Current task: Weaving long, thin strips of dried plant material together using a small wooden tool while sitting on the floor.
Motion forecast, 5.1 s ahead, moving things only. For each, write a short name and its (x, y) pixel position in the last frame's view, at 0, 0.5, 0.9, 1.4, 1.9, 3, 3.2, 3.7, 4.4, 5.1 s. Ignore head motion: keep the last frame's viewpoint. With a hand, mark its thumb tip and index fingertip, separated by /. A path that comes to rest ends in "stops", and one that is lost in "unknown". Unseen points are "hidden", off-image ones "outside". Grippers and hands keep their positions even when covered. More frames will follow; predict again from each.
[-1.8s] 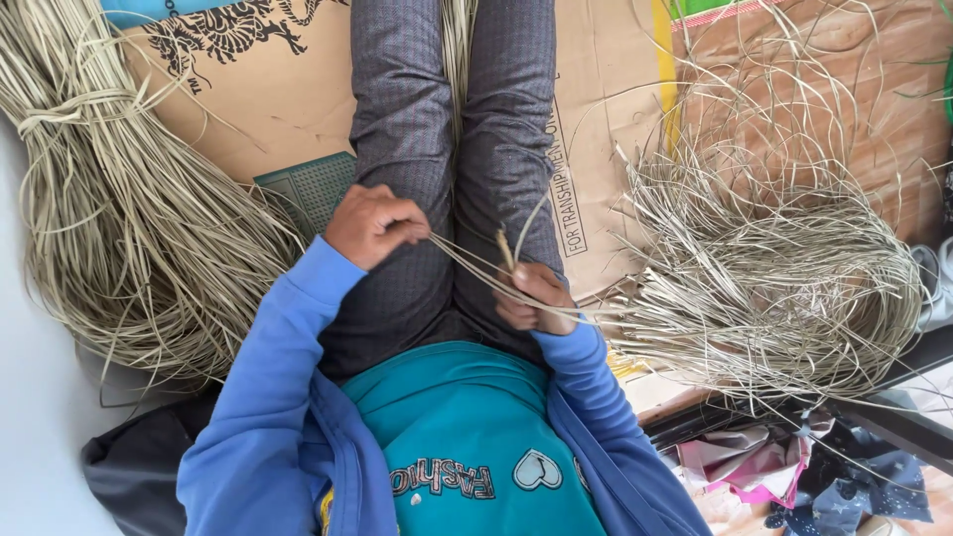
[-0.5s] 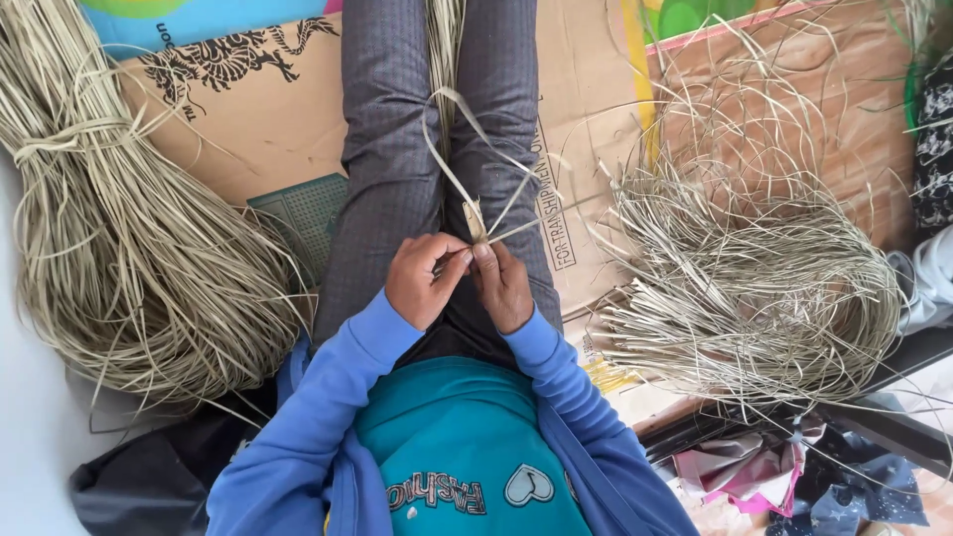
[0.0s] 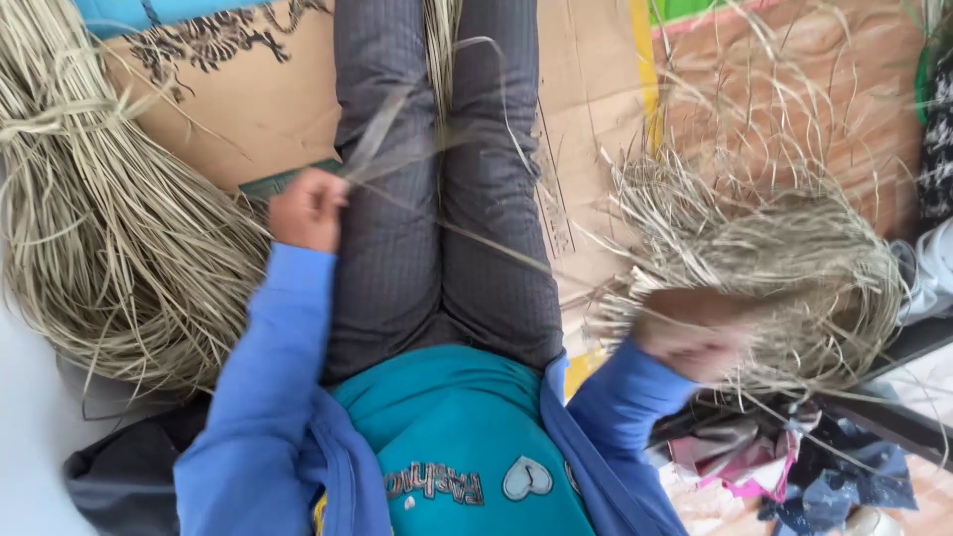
small flat wooden tool: (752, 305) (504, 213) (479, 230) (623, 249) (478, 220) (476, 229) (477, 236) (532, 230) (541, 265) (559, 178)
small bunch of dried plant strips: (399, 171) (478, 209) (480, 222) (435, 177) (481, 219) (502, 234) (502, 236) (471, 245) (487, 196) (472, 254)
left hand: (338, 181)/(342, 187) (452, 231)/(453, 242) (471, 241)/(467, 247) (401, 197)/(401, 209) (463, 236)/(465, 241) (470, 243)/(465, 247) (469, 247)/(465, 253) (414, 239)/(403, 247) (437, 221)/(435, 231) (422, 283)/(415, 301)
right hand: (720, 292)/(714, 326) (486, 240)/(493, 244) (494, 236)/(485, 278) (644, 251)/(595, 288) (488, 225)/(477, 263) (478, 244)/(472, 271) (482, 245)/(477, 276) (545, 237)/(541, 279) (515, 277)/(493, 279) (537, 175)/(555, 204)

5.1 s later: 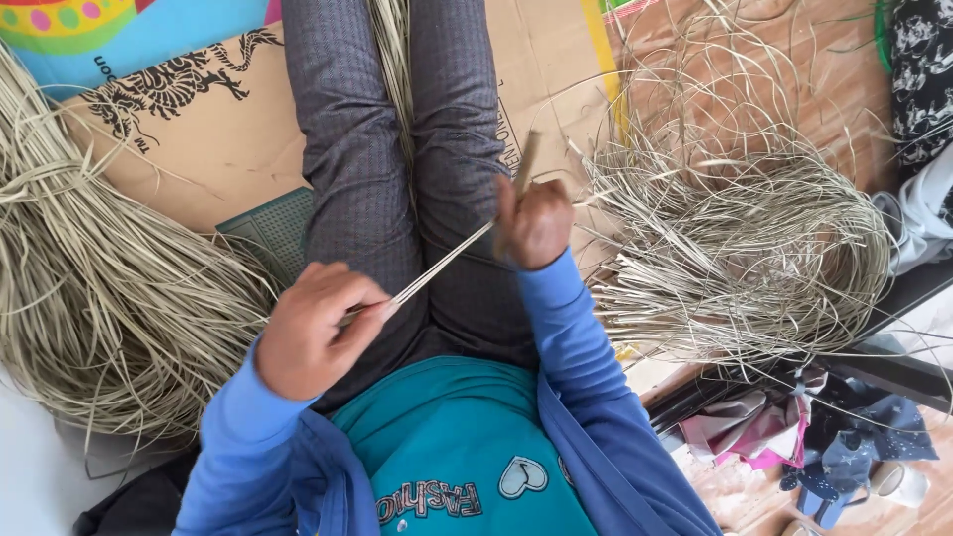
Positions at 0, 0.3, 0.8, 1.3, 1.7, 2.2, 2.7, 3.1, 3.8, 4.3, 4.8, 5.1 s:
small flat wooden tool: (520, 182) (815, 267) (536, 239) (469, 230) (586, 167) (539, 212) (457, 207) (568, 167) (449, 226) (557, 151) (444, 256) (508, 168)
small bunch of dried plant strips: (439, 268) (385, 268) (457, 214) (445, 241) (442, 264) (461, 254) (447, 272) (428, 285) (441, 297) (406, 313) (437, 306) (426, 296)
left hand: (387, 305)/(383, 323) (272, 294)/(269, 295) (416, 243)/(419, 254) (435, 259)/(434, 269) (381, 317)/(376, 329) (436, 271)/(433, 282) (439, 289)/(431, 291) (371, 339)/(353, 350) (425, 314)/(416, 321) (308, 389)/(289, 397) (416, 328)/(406, 329) (359, 358)/(338, 369)
right hand: (497, 182)/(520, 207) (814, 205)/(776, 214) (524, 226)/(492, 230) (443, 229)/(453, 239) (574, 145)/(580, 184) (523, 196)/(494, 214) (439, 213)/(473, 241) (559, 148)/(565, 183) (430, 240)/(456, 261) (553, 142)/(556, 150) (425, 260)/(444, 277) (493, 161)/(503, 193)

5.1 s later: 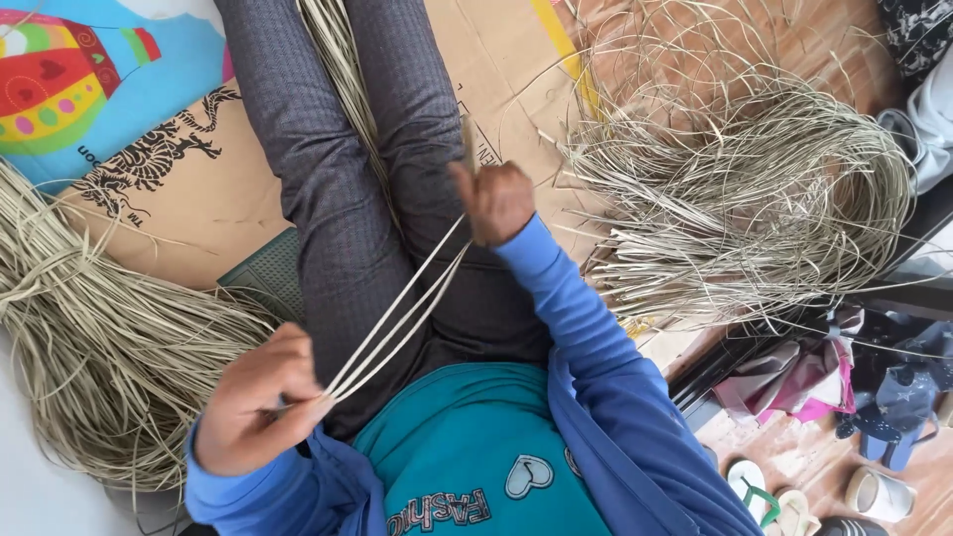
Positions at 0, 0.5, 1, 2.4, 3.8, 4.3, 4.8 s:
small flat wooden tool: (471, 171) (563, 140) (384, 281) (425, 218) (436, 246) (523, 144) (629, 139)
small bunch of dried plant strips: (399, 320) (388, 293) (386, 315) (408, 258) (406, 274) (433, 259) (383, 248)
left hand: (329, 400)/(307, 415) (326, 365)/(318, 377) (372, 332)/(361, 339) (419, 255)/(408, 258) (415, 267)/(416, 274) (399, 299)/(394, 320) (353, 291)/(356, 302)
right hand: (453, 168)/(473, 196) (552, 127)/(526, 143) (363, 288)/(393, 295) (401, 229)/(434, 240) (404, 241)/(424, 246) (506, 138)/(526, 165) (619, 125)/(626, 148)

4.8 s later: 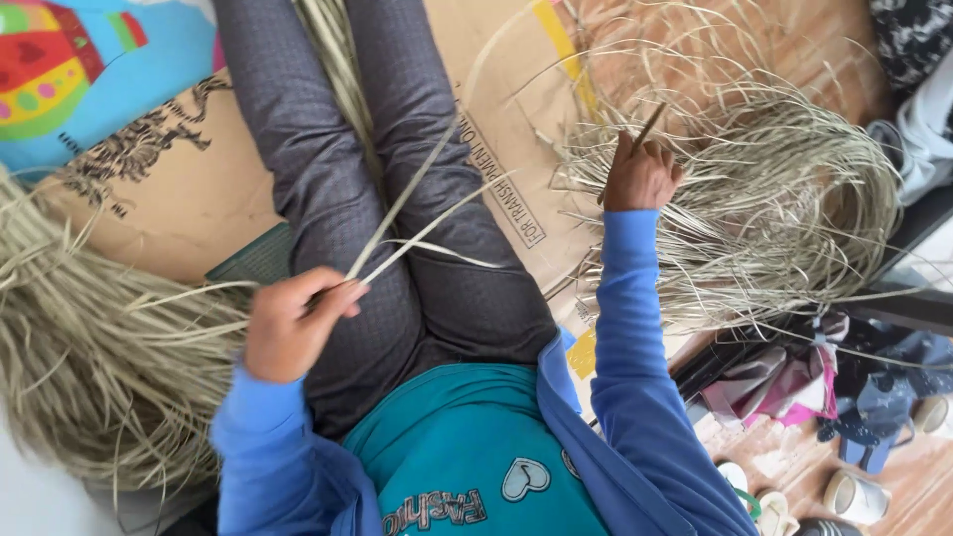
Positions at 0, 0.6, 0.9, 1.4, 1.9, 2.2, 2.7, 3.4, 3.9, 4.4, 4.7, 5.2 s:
small flat wooden tool: (633, 149) (437, 235) (454, 213) (605, 132) (426, 247) (452, 179) (549, 126) (452, 165) (554, 110) (434, 241) (479, 157) (611, 134)
small bunch of dried plant strips: (390, 246) (420, 273) (430, 264) (419, 272) (415, 285) (448, 289) (459, 291) (450, 296) (454, 299) (451, 301) (458, 293) (431, 257)
left hand: (359, 287)/(361, 299) (414, 279)/(419, 280) (421, 279)/(418, 295) (382, 301)/(381, 319) (427, 284)/(420, 306) (435, 292)/(427, 317) (426, 306)/(420, 334) (437, 315)/(435, 325) (418, 325)/(419, 328) (447, 295)/(438, 318) (449, 304)/(441, 328) (412, 273)/(411, 291)
right hand: (624, 135)/(629, 157) (412, 227)/(434, 262) (430, 203)/(466, 225) (587, 123)/(598, 143) (408, 256)/(442, 269) (435, 187)/(468, 209) (531, 118)/(552, 146) (440, 177)/(464, 193) (531, 105)/(561, 99) (419, 256)/(448, 275) (466, 167)/(491, 193) (571, 160)/(567, 141)

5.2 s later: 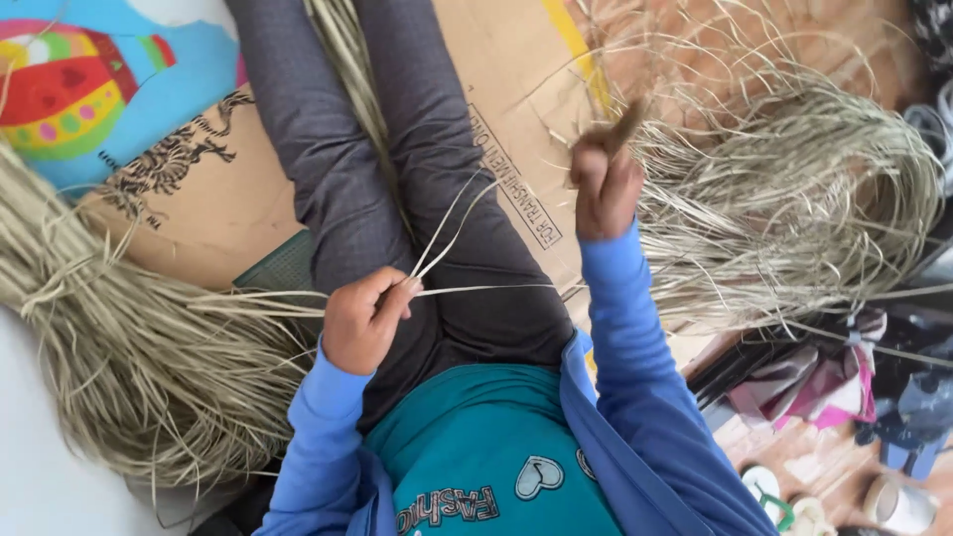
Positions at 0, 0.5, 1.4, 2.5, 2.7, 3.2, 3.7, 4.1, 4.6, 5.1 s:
small flat wooden tool: (614, 141) (467, 262) (562, 248) (501, 254) (583, 221) (434, 265) (432, 280) (518, 254) (456, 312) (531, 214)
small bunch of dried plant strips: (432, 271) (421, 278) (407, 266) (405, 264) (400, 261) (429, 278) (426, 288) (410, 269) (382, 252) (408, 245)
left hand: (413, 287)/(413, 305) (416, 282)/(419, 298) (368, 272)/(368, 289) (353, 267)/(353, 289) (355, 271)/(356, 290) (412, 283)/(412, 307) (417, 285)/(411, 309) (368, 273)/(374, 288) (362, 258)/(372, 268) (371, 261)/(382, 266)
right hand: (573, 169)/(569, 150) (464, 279)/(488, 271) (577, 242)/(575, 293) (518, 246)/(526, 291) (597, 222)/(571, 265) (446, 278)/(457, 302) (447, 276)/(460, 313) (529, 248)/(538, 286) (472, 315)/(483, 338) (530, 245)/(551, 251)

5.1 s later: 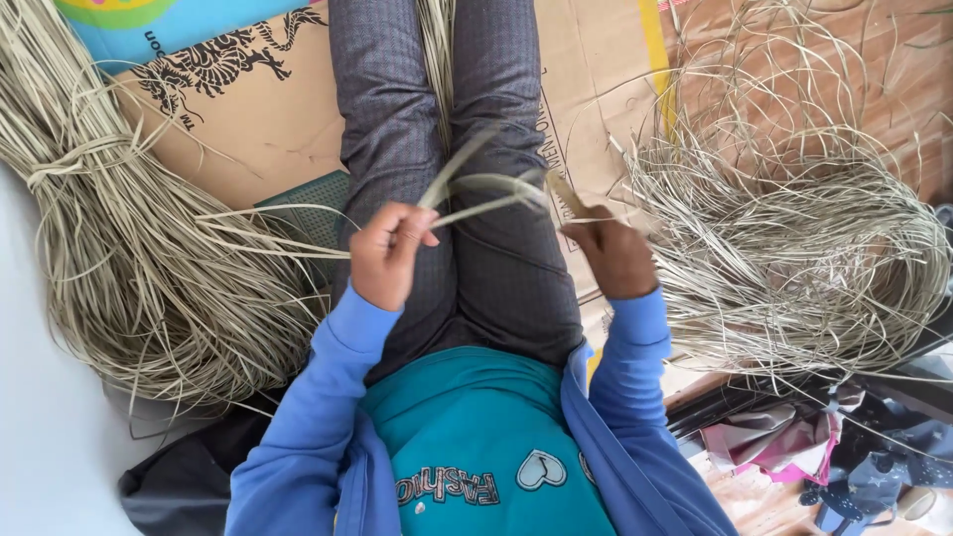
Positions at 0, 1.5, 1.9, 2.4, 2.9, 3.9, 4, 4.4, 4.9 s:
small flat wooden tool: (575, 205) (506, 239) (462, 233) (482, 237) (695, 208) (516, 232) (503, 230) (510, 250) (524, 249)
small bunch of dried plant strips: (454, 205) (461, 213) (466, 236) (471, 245) (442, 201) (469, 231) (474, 239) (460, 240) (444, 198)
left hand: (425, 211)/(433, 220) (448, 226)/(456, 201) (458, 237)/(436, 209) (455, 243)/(449, 246) (409, 214)/(407, 221) (459, 239)/(457, 237) (466, 243)/(464, 241) (443, 234)/(443, 236) (413, 220)/(410, 216)
right hand: (568, 235)/(584, 246) (517, 256)/(511, 252) (478, 240)/(467, 264) (496, 244)/(497, 279) (690, 221)/(669, 214) (506, 250)/(520, 256) (492, 247)/(504, 252) (524, 252)/(524, 294) (531, 270)/(523, 285)

